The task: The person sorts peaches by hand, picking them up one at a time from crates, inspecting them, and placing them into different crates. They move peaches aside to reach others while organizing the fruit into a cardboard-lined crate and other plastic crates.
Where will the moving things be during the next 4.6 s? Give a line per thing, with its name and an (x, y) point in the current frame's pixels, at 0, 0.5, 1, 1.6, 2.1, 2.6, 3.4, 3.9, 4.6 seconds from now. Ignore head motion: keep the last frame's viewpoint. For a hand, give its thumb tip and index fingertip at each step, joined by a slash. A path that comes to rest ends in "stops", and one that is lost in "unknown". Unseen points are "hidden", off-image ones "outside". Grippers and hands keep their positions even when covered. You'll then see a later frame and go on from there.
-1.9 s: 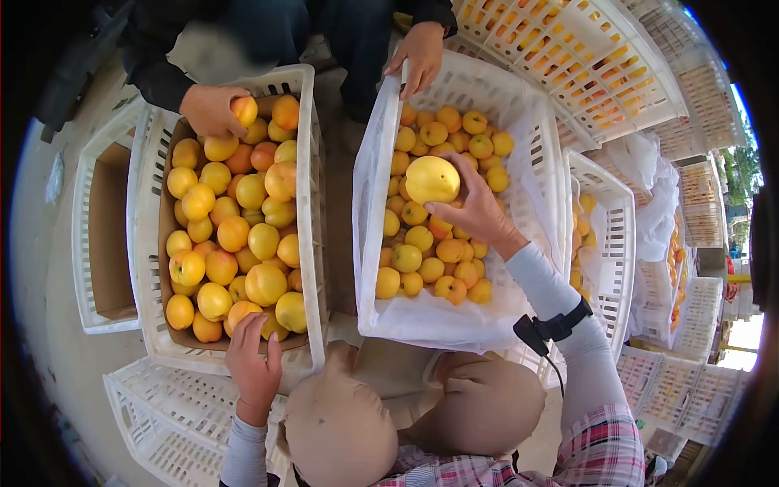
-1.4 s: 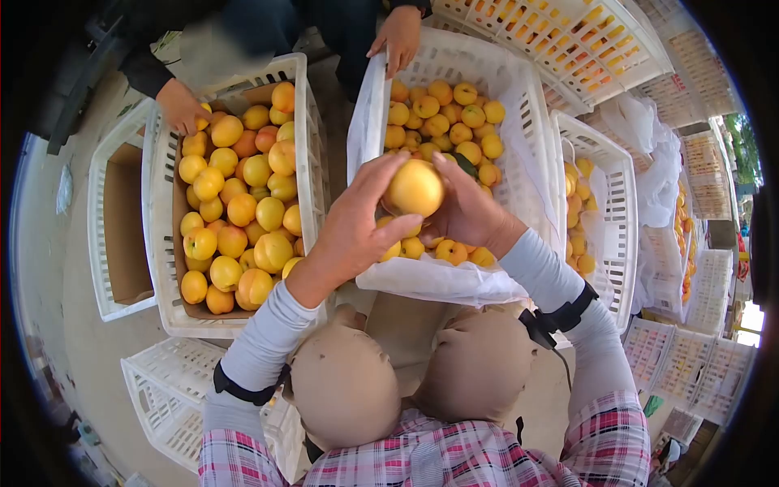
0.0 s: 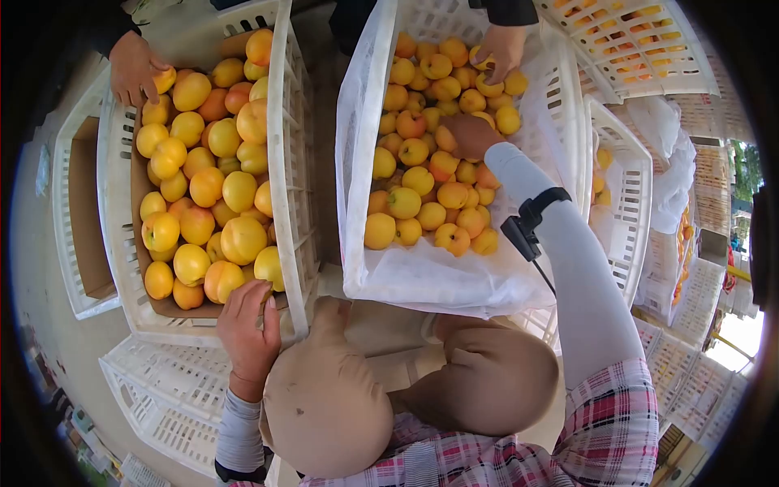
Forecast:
yellow peach: hidden (477, 144) (306, 202) (139, 181) stops
orange-yellow peach: hidden hidden hidden hidden hidden hidden hidden (455, 70) (260, 261)
left hand: (266, 301)/(264, 286) (260, 287)/(256, 266) (334, 239)/(274, 160) (145, 191)/(125, 169) (145, 187)/(133, 162) (164, 258)/(153, 234) (201, 312)/(198, 296) (203, 309)/(201, 294) (281, 294)/(238, 232)
right hand: (459, 152)/(448, 124) (514, 113)/(442, 151) (380, 166)/(354, 222) (439, 210)/(425, 210) (443, 227)/(436, 221) (460, 178)/(467, 172) (452, 51)/(447, 43) (462, 67)/(462, 57) (258, 269)/(266, 235)

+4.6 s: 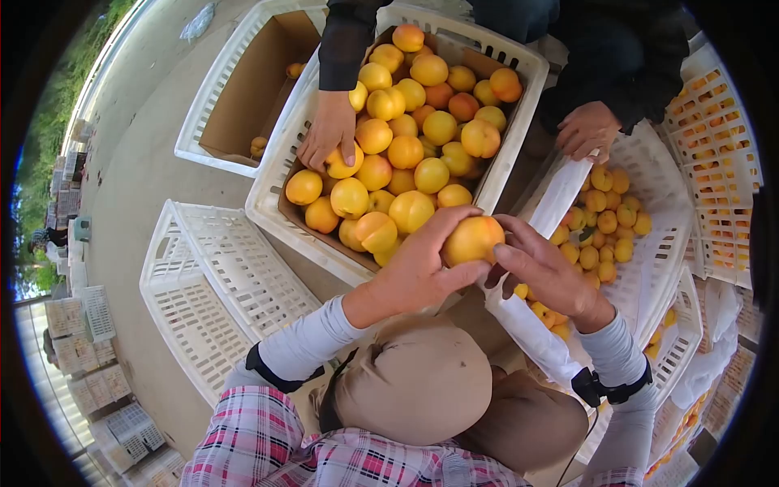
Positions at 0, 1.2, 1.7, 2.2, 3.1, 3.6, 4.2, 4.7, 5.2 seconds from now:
orange-yellow peach: (473, 241) (395, 176) stops
greenish-yellow peach: hidden hidden hidden hidden (605, 245) (526, 251) (374, 189) (441, 192) (451, 215)
left hand: (481, 273)/(473, 211) (390, 188)/(389, 155) (394, 189)/(391, 156) (395, 190)/(392, 156) (394, 188)/(394, 154) (526, 281)/(521, 212) (388, 209)/(371, 166) (447, 210)/(437, 171) (449, 235)/(454, 195)
right hand: (499, 247)/(486, 227) (589, 293)/(584, 290) (571, 243)/(575, 234) (577, 227)/(586, 212) (622, 253)/(604, 239) (564, 256)/(535, 231) (585, 293)/(576, 276) (575, 304)/(569, 290) (570, 309)/(565, 297)

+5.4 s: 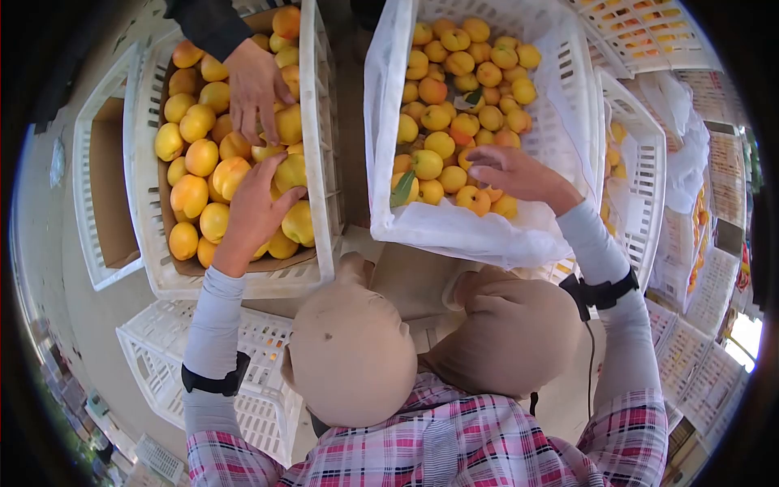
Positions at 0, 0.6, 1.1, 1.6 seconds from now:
large golden peach: (404, 187) (420, 174) (439, 158) (269, 211)
left hand: (300, 194)/(284, 157) (268, 217)/(264, 205) (300, 205)/(293, 175) (242, 211)/(266, 179)
right hand: (475, 169)/(471, 160) (408, 206)/(396, 182) (454, 120)/(427, 165) (367, 133)/(364, 200)

